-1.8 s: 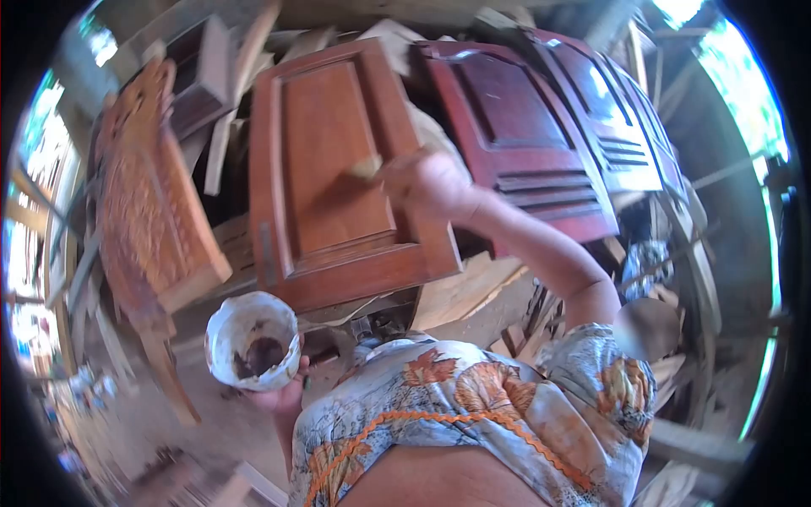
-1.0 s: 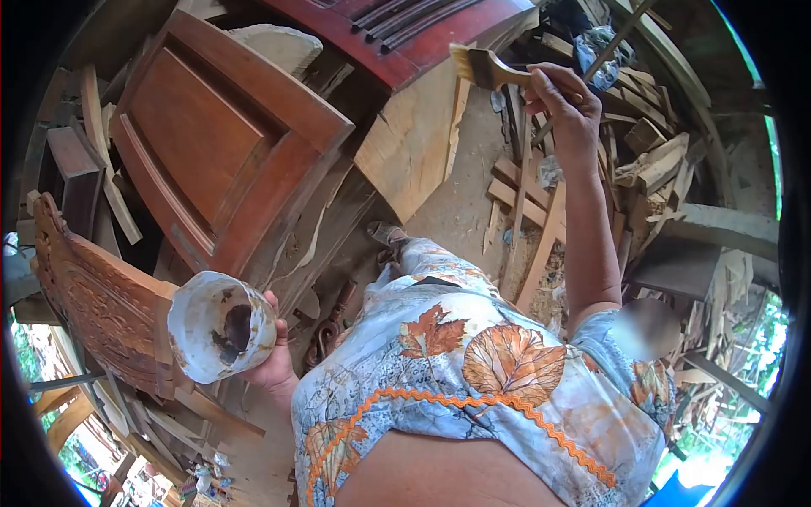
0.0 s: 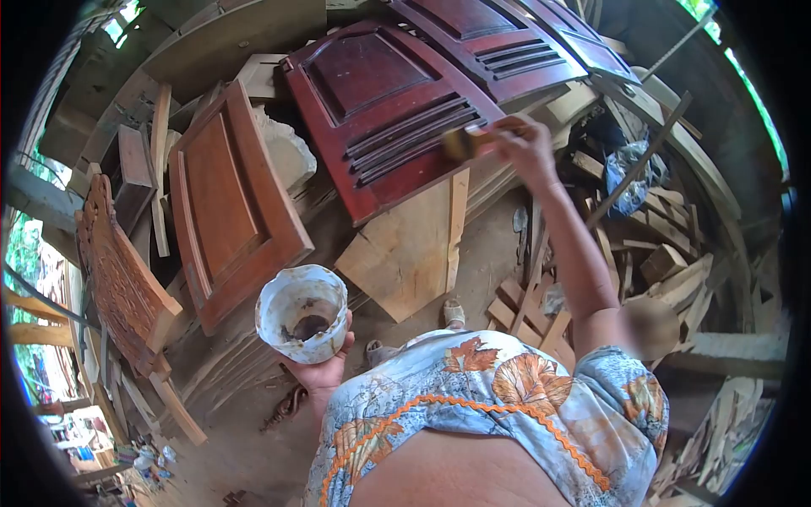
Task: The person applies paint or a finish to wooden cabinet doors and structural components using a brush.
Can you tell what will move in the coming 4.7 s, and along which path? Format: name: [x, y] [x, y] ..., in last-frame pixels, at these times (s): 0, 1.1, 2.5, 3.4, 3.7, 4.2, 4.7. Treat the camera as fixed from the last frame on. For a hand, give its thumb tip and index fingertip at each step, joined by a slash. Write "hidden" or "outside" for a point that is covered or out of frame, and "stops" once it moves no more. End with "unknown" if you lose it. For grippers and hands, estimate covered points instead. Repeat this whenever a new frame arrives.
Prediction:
white plastic cup: [303, 314] [338, 290] [370, 202] [404, 234] [405, 249] [407, 262] [419, 209]
wooden-handled paintbrush: [478, 139] [496, 90] [511, 92] [410, 34] [451, 74] [433, 82] [385, 13]
left hand: [267, 341]/[306, 303] [296, 314]/[335, 283] [341, 231]/[367, 195] [399, 275]/[401, 231] [396, 295]/[401, 243] [404, 309]/[399, 259] [421, 240]/[412, 211]
right hand: [492, 133]/[491, 130] [498, 72]/[503, 75] [519, 82]/[516, 84] [412, 33]/[412, 33] [456, 66]/[449, 65] [431, 52]/[427, 58] [384, 6]/[383, 8]

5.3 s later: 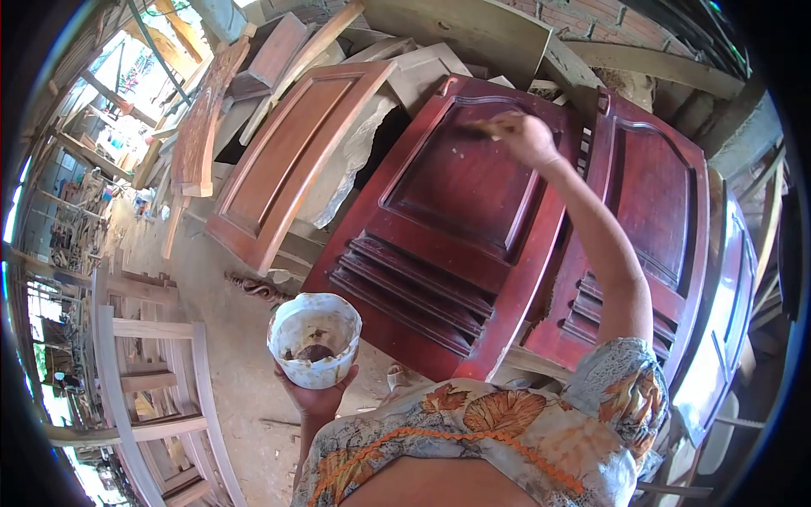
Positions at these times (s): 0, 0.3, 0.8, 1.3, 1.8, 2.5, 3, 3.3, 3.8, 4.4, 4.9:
white plastic cup: [314, 340] [313, 336] [300, 335] [300, 336] [281, 348] [291, 346] [291, 349] [295, 343] [297, 344] [303, 338] [304, 333]
wooden-handled paintbrush: [488, 128] [446, 128] [496, 80] [353, 180] [399, 149] [383, 197] [518, 102] [464, 170] [547, 124] [521, 175] [538, 172]
left hand: [271, 366]/[309, 333] [272, 355]/[314, 329] [305, 347]/[294, 336] [288, 352]/[295, 333] [268, 368]/[284, 349] [284, 366]/[291, 346] [293, 363]/[292, 344] [281, 361]/[290, 335] [263, 362]/[293, 336] [268, 357]/[306, 329] [269, 350]/[311, 325]
right hand: [491, 128]/[492, 124] [462, 114]/[461, 114] [500, 72]/[505, 75] [356, 189]/[364, 183] [403, 133]/[403, 132] [372, 183]/[383, 184] [516, 88]/[522, 90] [458, 167]/[469, 168] [542, 114]/[547, 116] [542, 160]/[539, 160] [539, 166]/[549, 168]

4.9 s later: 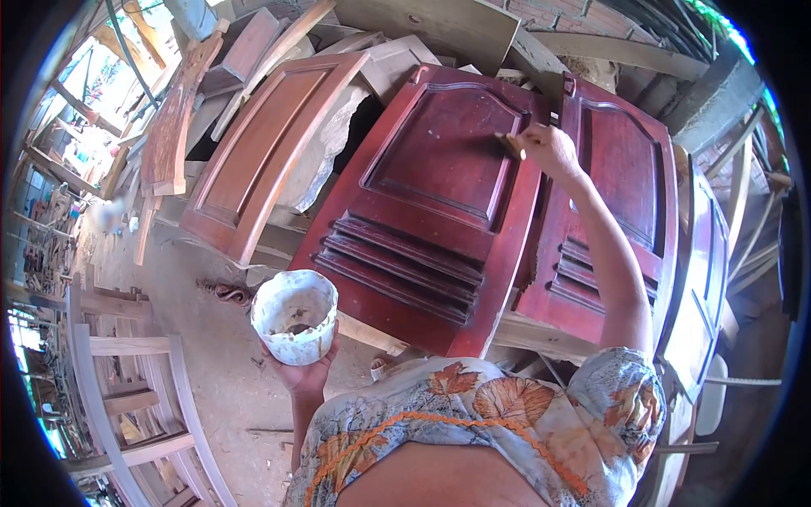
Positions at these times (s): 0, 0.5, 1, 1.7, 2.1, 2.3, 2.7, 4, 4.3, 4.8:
white plastic cup: [294, 317] [274, 332] [278, 326] [241, 361] [253, 352] [244, 356] [228, 374] [232, 376] [239, 365] [259, 342]
wooden-handled paintbrush: [514, 144] [384, 187] [509, 214] [346, 217] [509, 293] [412, 286] [289, 254] [270, 312] [377, 356] [568, 346]
left hand: [260, 338]/[301, 308] [242, 354]/[277, 324] [242, 344]/[282, 317] [212, 380]/[241, 353] [219, 365]/[253, 342] [214, 371]/[244, 348] [204, 389]/[226, 366] [204, 389]/[232, 367] [207, 375]/[245, 357] [222, 354]/[269, 336]
right hand: [515, 138]/[525, 141] [383, 169]/[385, 164] [520, 183]/[520, 186] [358, 197]/[354, 198] [511, 254]/[519, 263] [383, 240]/[412, 253] [266, 230]/[294, 237] [260, 301]/[277, 297] [386, 349]/[395, 345] [578, 351]/[580, 344]

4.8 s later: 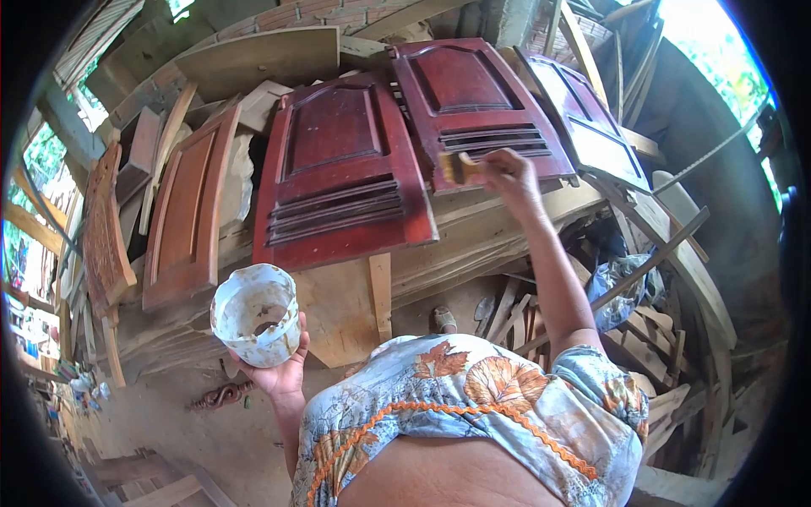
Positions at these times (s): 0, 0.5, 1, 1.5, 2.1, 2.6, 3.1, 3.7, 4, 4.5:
white plastic cup: [256, 316] [312, 236] [341, 214] [339, 219] [350, 210] [382, 179] [381, 180] [384, 181] [381, 182] [381, 187]
wooden-handled paintbrush: [473, 167] [567, 155] [496, 153] [565, 135] [461, 123] [509, 120] [520, 105] [507, 103] [540, 91] [430, 92]
left hand: [230, 346]/[262, 308] [287, 266]/[317, 232] [309, 236]/[348, 211] [309, 241]/[344, 217] [322, 232]/[352, 208] [356, 192]/[382, 178] [352, 193]/[378, 177] [358, 194]/[379, 180] [354, 196]/[375, 180] [351, 207]/[368, 185]
right hand: [481, 164]/[481, 162] [576, 150]/[576, 150] [501, 162]/[496, 144] [571, 126]/[573, 132] [457, 121]/[462, 122] [518, 106]/[519, 108] [518, 95]/[520, 96] [517, 90]/[516, 90] [543, 79]/[545, 79] [436, 80]/[433, 82]

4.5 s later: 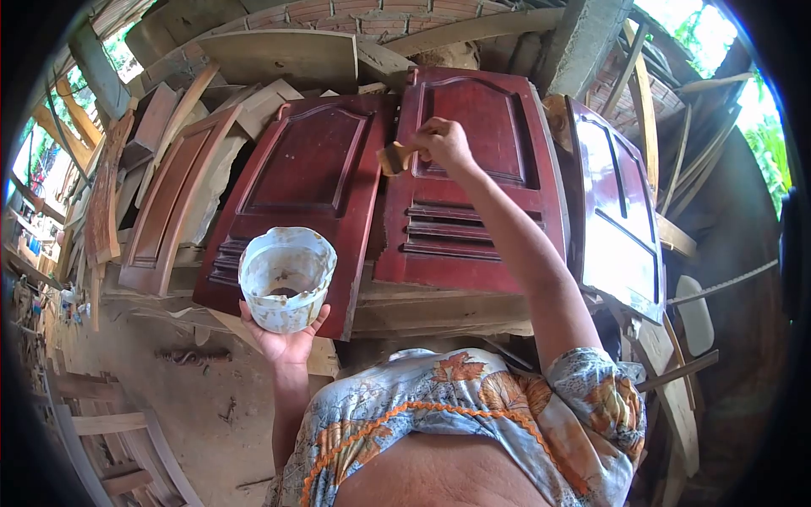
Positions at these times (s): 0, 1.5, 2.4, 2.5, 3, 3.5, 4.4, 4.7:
white plastic cup: [286, 280] [284, 281] [288, 268] [289, 267] [292, 271] [293, 264] [295, 270] [296, 273]
wooden-handled paintbrush: [404, 152] [575, 287] [573, 215] [577, 209] [536, 92] [553, 153] [432, 64] [476, 76]
left hand: [241, 303]/[277, 272] [237, 291]/[282, 270] [251, 293]/[282, 265] [250, 293]/[280, 265] [256, 301]/[280, 269] [265, 291]/[284, 263] [258, 296]/[279, 270] [259, 301]/[280, 274]
right hand: [415, 138]/[415, 138] [591, 273]/[589, 268] [589, 198]/[583, 195] [587, 191]/[582, 190] [542, 89]/[540, 90] [559, 134]/[555, 137] [436, 59]/[436, 60] [490, 66]/[486, 69]

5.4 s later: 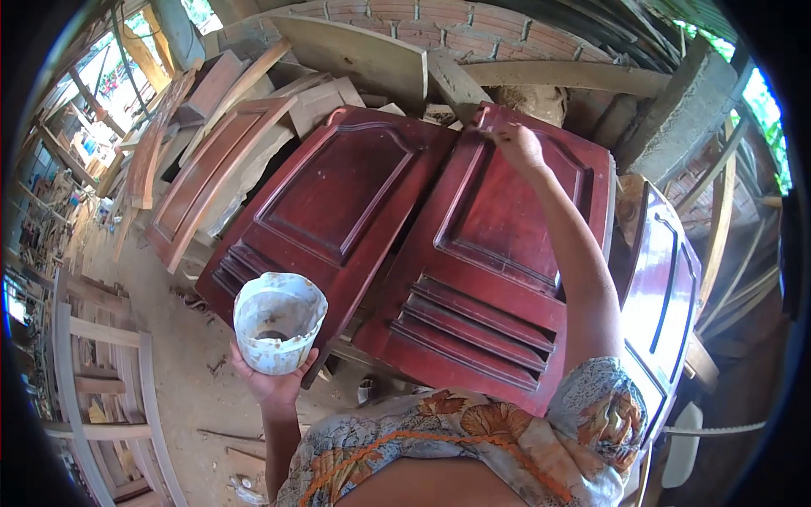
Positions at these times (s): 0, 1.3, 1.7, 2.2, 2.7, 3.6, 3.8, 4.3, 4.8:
white plastic cup: [279, 323] [274, 324] [273, 321] [284, 315] [297, 310] [303, 306] [306, 313] [298, 363] [292, 373]
wooden-handled paintbrush: [494, 136] [414, 234] [402, 319] [489, 295] [534, 378] [493, 420] [579, 466] outside outside
left hand: [230, 341]/[262, 314] [233, 345]/[264, 316] [240, 347]/[278, 314] [242, 335]/[286, 306] [250, 322]/[305, 302] [258, 312]/[313, 301] [256, 319]/[315, 304] [233, 360]/[308, 346] [225, 364]/[311, 365]
right hand: [493, 134]/[496, 135] [413, 236]/[418, 233] [406, 309]/[405, 307] [477, 316]/[480, 308] [551, 386]/[549, 379] [496, 431]/[502, 426] [579, 478]/[583, 474] outside outside

